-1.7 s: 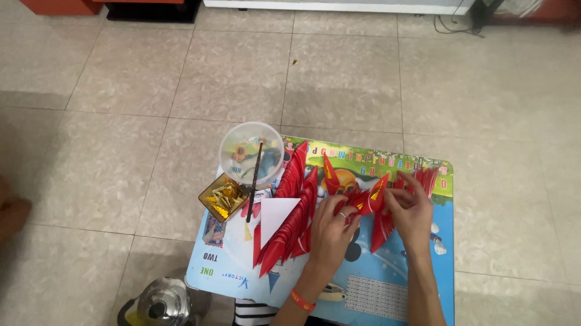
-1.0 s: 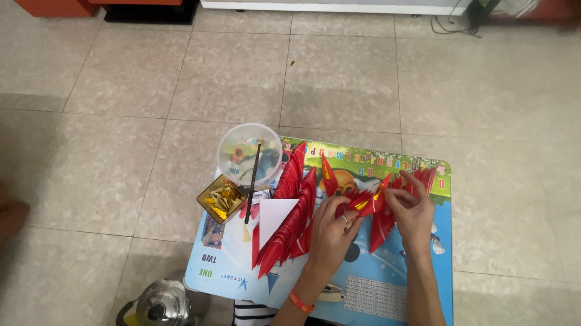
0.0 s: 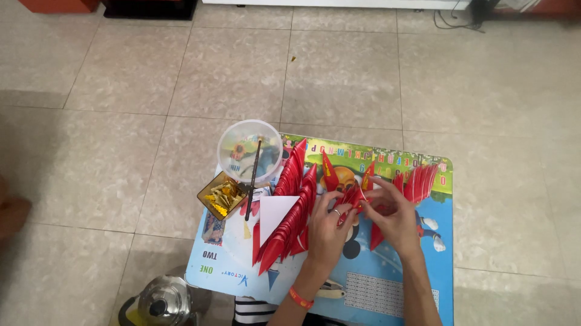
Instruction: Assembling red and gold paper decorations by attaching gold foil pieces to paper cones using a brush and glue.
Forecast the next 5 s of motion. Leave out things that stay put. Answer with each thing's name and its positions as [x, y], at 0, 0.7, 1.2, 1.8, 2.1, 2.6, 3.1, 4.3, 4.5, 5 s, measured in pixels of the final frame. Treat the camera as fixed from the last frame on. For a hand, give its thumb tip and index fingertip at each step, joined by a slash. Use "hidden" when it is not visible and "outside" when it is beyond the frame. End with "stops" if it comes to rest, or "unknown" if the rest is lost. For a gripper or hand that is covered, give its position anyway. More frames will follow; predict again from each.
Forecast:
red paper cone with gold foil: [367, 180] [372, 186] [387, 184] [380, 186] [377, 190] [372, 193] [367, 198] [373, 194] stops
stack of plain red paper cones: [409, 192] [409, 192] [409, 192] [409, 192] [409, 192] [409, 192] [409, 192] [436, 198] [430, 200] [421, 201]
left hand: [354, 213]/[349, 205] [353, 212]/[347, 205] [352, 214]/[345, 204] [360, 217]/[350, 197] [357, 217]/[356, 194] [362, 218]/[363, 200] [359, 217]/[356, 201] [391, 240]/[396, 219] [391, 238]/[392, 207] [393, 249]/[393, 217]
right hand: [363, 205]/[371, 178] [373, 200]/[373, 180] [392, 192]/[392, 176] [384, 192]/[384, 174] [379, 195]/[379, 178] [372, 198]/[371, 181] [408, 187]/[407, 175] [411, 182]/[428, 165] stops

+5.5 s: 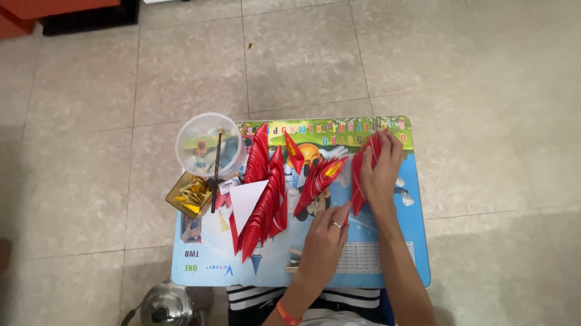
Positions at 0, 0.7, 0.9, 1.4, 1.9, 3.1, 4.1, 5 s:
red paper cone with gold foil: hidden [238, 230] [198, 227] [182, 222] [177, 222] [175, 197] [189, 201] [189, 212]
stack of plain red paper cones: [365, 169] [323, 186] stops
left hand: [347, 228]/[347, 201] [245, 257]/[229, 234] [204, 252]/[187, 236] [189, 241]/[176, 229] [185, 239]/[172, 228] [176, 222]/[168, 203] [189, 232]/[183, 207] [178, 251]/[180, 232]
right hand: [368, 149]/[379, 130] [268, 175]/[259, 161] [226, 198]/[205, 176] [202, 159]/[186, 153] [198, 151]/[206, 154] [160, 210]/[160, 187] [198, 226]/[171, 198] [197, 226]/[174, 198]

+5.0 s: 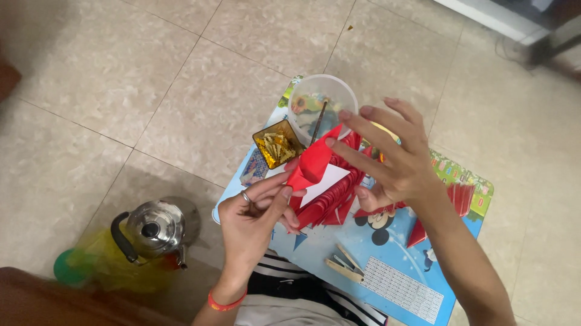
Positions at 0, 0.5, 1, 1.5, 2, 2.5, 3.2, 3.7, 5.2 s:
red paper cone with gold foil: [314, 160] [254, 173] [241, 176] [243, 176] [244, 176] [255, 170] [333, 174] [355, 178] [381, 189]
gold foil piece: hidden hidden hidden hidden hidden [311, 133] [413, 162] [443, 172] [373, 227]
left hand: [285, 192]/[289, 173] [234, 204]/[238, 189] [223, 205]/[226, 190] [223, 206]/[226, 191] [224, 205]/[228, 191] [235, 200]/[238, 183] [306, 197]/[311, 181] [327, 201]/[330, 185] [358, 218]/[361, 202]
right hand: [353, 184]/[333, 142] [316, 128]/[308, 109] [287, 146]/[262, 118] [282, 143]/[257, 116] [279, 142]/[263, 109] [320, 142]/[311, 98] [426, 170]/[429, 161] [463, 178]/[460, 172] [373, 224]/[381, 217]

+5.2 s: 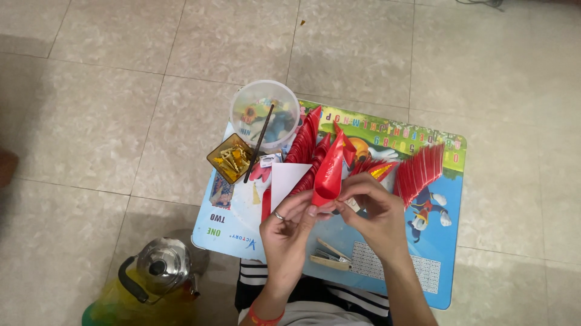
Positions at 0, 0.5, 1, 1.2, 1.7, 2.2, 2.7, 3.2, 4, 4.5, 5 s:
red paper cone with gold foil: [330, 172] [331, 174] [345, 182] [350, 188] [353, 193] [355, 194] [357, 193] [344, 182] [346, 178] [350, 174] [353, 174]
gold foil piece: [337, 210] [338, 212] hidden hidden hidden hidden hidden [375, 209] [373, 182] [364, 173] [367, 171]
left hand: [313, 207]/[315, 190] [313, 206]/[317, 190] [320, 212]/[324, 195] [323, 216]/[327, 201] [325, 219]/[331, 204] [327, 220]/[333, 205] [328, 222]/[334, 206] [321, 210]/[325, 196] [324, 206]/[325, 190] [328, 204]/[329, 189] [330, 206]/[330, 190]
right hand: [338, 207]/[342, 198] [339, 212]/[341, 199] [347, 225]/[342, 207] [345, 229]/[340, 205] [343, 231]/[339, 209] [345, 233]/[344, 208] [349, 229]/[348, 207] [371, 216]/[374, 208] [365, 193]/[367, 177] [362, 184]/[366, 170] [362, 182]/[371, 163]

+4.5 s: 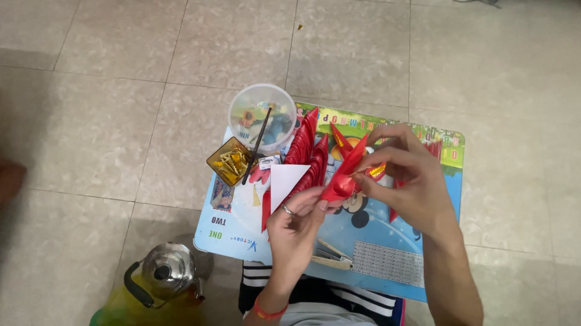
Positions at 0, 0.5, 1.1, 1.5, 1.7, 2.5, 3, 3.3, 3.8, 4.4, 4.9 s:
gold foil piece: [358, 172] [361, 170] [353, 165] [345, 168] [341, 166] stops
left hand: [324, 204]/[325, 189] [326, 206]/[326, 190] [336, 211]/[330, 188] [332, 197]/[325, 175] [334, 189]/[324, 167] [334, 180]/[331, 164] [334, 179]/[331, 164] [334, 182]/[333, 166] [332, 180]/[329, 167] stops
right hand: [356, 183]/[359, 169] [357, 181]/[365, 162] [353, 181]/[354, 145] [344, 183]/[346, 149] [343, 177]/[346, 144] [347, 165]/[346, 148] [350, 167]/[346, 154] [349, 167]/[346, 154] [346, 169]/[344, 158] [351, 165]/[346, 155] [353, 164]/[349, 160]

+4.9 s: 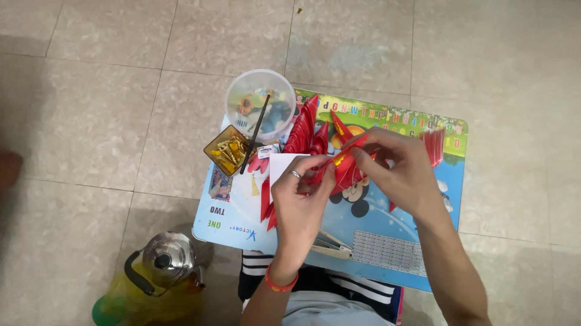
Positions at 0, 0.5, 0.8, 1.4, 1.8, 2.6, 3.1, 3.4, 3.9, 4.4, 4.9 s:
red paper cone with gold foil: [344, 158] [345, 160] [348, 164] [345, 166] [341, 167] [340, 166] [340, 170] [344, 174] [373, 160] [380, 155] [378, 159]
gold foil piece: [340, 160] [342, 161] [345, 163] [344, 165] [341, 166] [341, 164] [341, 166] [343, 173] [376, 158] stops
left hand: [332, 168]/[327, 160] [334, 169]/[329, 161] [339, 174]/[335, 161] [337, 173]/[333, 163] [334, 173]/[330, 163] [332, 172]/[330, 163] [329, 175]/[327, 162] [332, 177]/[334, 166] [335, 170]/[338, 162] [346, 183]/[343, 166] [364, 180]/[365, 159]
right hand: [355, 154]/[350, 150] [356, 155]/[349, 148] [357, 160]/[347, 151] [357, 160]/[349, 152] [365, 160]/[355, 145] [357, 160]/[351, 143] [366, 153]/[357, 149] [366, 163]/[361, 156] [398, 148]/[393, 142] [404, 149]/[398, 147] [392, 152]/[398, 139]

